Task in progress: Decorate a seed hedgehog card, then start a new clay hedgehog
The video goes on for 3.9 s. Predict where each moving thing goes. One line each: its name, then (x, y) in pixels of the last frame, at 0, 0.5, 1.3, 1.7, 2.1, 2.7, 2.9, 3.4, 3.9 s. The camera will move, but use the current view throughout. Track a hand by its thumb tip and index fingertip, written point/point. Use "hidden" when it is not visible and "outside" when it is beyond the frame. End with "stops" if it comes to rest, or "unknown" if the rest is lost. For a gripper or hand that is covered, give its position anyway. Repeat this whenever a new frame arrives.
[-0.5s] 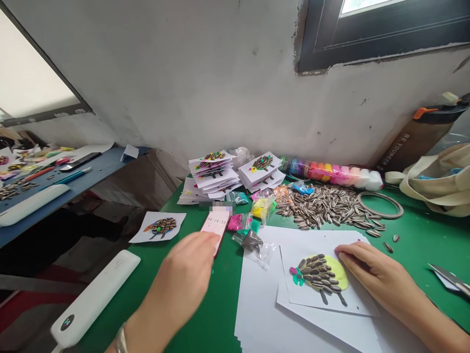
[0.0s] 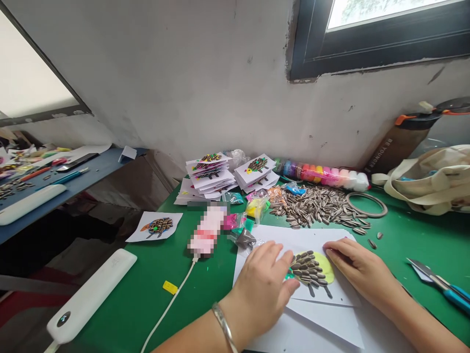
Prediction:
striped sunflower seed: hidden hidden hidden (338, 254) (323, 251) (317, 250) (316, 250) (313, 249) (317, 250)
left hand: (297, 286)/(295, 258) (294, 282)/(286, 247) unknown
right hand: (329, 253)/(324, 252) (339, 241)/(330, 242) (340, 224)/(332, 223) (348, 260)/(336, 252) (333, 254)/(321, 251) (325, 250)/(317, 249) (324, 250)/(315, 251) (321, 251)/(312, 250) (329, 250)/(321, 250)

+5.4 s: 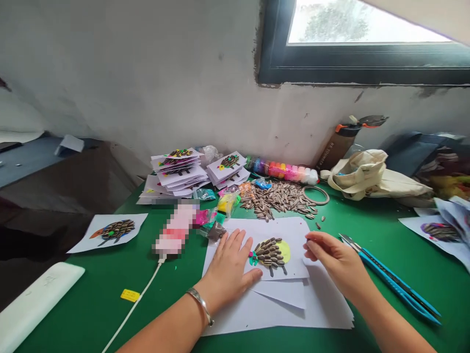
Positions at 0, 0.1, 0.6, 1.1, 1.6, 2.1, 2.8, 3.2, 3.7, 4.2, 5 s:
striped sunflower seed: (305, 242) (296, 243) (288, 243) (283, 241) (278, 241) (279, 240) hidden hidden hidden hidden hidden
right hand: (305, 241)/(302, 239) (303, 242)/(300, 242) (293, 246)/(287, 245) (290, 242)/(282, 242) (286, 241)/(277, 241) (285, 242)/(280, 241) (291, 232)/(286, 234) (280, 205)/(275, 205) (283, 212)/(279, 214) (277, 211)/(275, 214) (274, 210)/(272, 209)

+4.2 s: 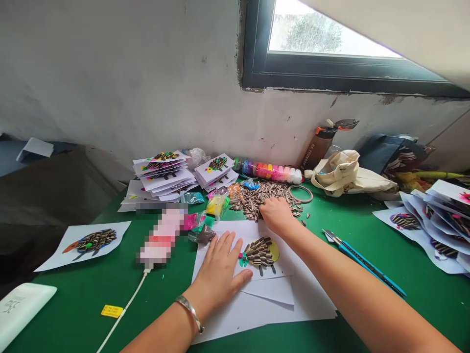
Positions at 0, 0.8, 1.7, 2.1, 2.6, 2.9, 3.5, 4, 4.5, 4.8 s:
striped sunflower seed: hidden hidden hidden (284, 231) (275, 244) (272, 245) (268, 245) (273, 248) (272, 247) (273, 244)
right hand: (267, 211)/(265, 214) (264, 211)/(262, 210) (275, 210)/(271, 210) (286, 233)/(282, 232) (280, 245)/(274, 246) (278, 245)/(273, 247) (274, 248)/(267, 250) (277, 248)/(274, 253) (276, 246)/(274, 252) (277, 243)/(274, 248)

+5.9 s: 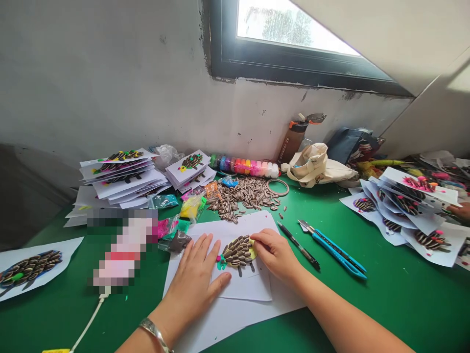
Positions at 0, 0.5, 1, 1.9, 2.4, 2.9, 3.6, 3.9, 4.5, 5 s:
right hand: (256, 242)/(248, 241) (263, 215)/(256, 217) (262, 207)/(258, 211) (259, 247)/(253, 251) (255, 250)/(250, 255) (259, 249)/(257, 256) (266, 240)/(263, 245) (285, 213)/(284, 220) (270, 247)/(263, 250) (263, 255)/(252, 257)

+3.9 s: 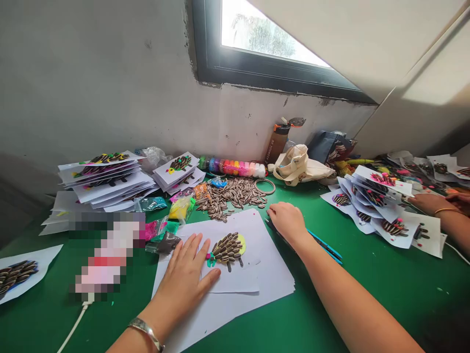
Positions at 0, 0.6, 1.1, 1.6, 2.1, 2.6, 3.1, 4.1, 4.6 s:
striped sunflower seed: hidden (248, 244) (241, 249) (240, 249) (244, 247) (243, 252) hidden hidden hidden
right hand: (272, 211)/(271, 218) (257, 243)/(250, 246) (251, 251)/(241, 254) (248, 251)/(238, 255) (250, 252)/(243, 251) (248, 252)/(246, 257) (255, 236)/(250, 241) (234, 211)/(231, 214) (251, 233)/(245, 235)

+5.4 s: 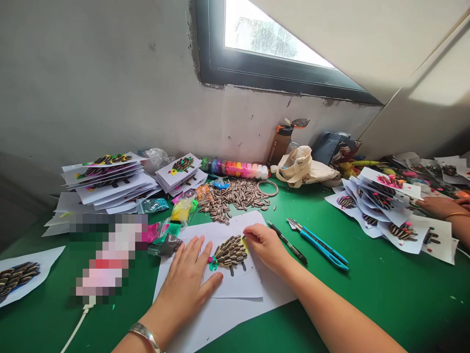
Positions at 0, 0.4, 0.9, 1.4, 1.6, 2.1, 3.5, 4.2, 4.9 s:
right hand: (250, 235)/(243, 237) (247, 236)/(241, 241) (250, 237)/(245, 240) (248, 239)/(245, 245) (250, 237)/(246, 241) (230, 212)/(229, 218) (248, 243)/(242, 247) (253, 241)/(250, 244) (251, 241)/(250, 251)

